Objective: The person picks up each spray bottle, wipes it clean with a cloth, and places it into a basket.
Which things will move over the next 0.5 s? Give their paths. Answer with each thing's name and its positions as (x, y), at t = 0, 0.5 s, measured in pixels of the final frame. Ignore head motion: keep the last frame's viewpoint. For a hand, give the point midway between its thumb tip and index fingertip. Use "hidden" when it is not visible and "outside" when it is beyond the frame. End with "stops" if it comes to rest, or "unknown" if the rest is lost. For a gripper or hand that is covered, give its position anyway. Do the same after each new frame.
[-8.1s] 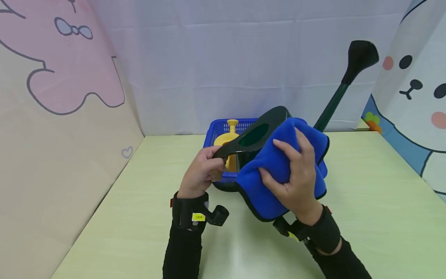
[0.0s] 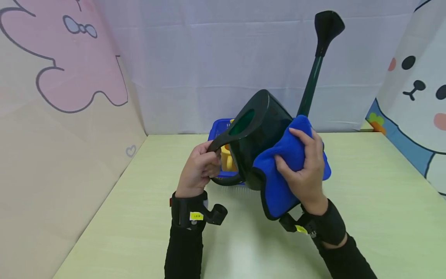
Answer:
blue cloth: (289, 166) (276, 172)
right hand: (284, 144) (258, 164)

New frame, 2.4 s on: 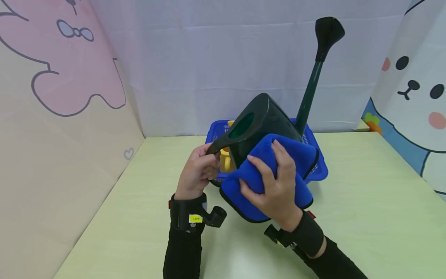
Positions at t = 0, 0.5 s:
right hand: (247, 170) (259, 164)

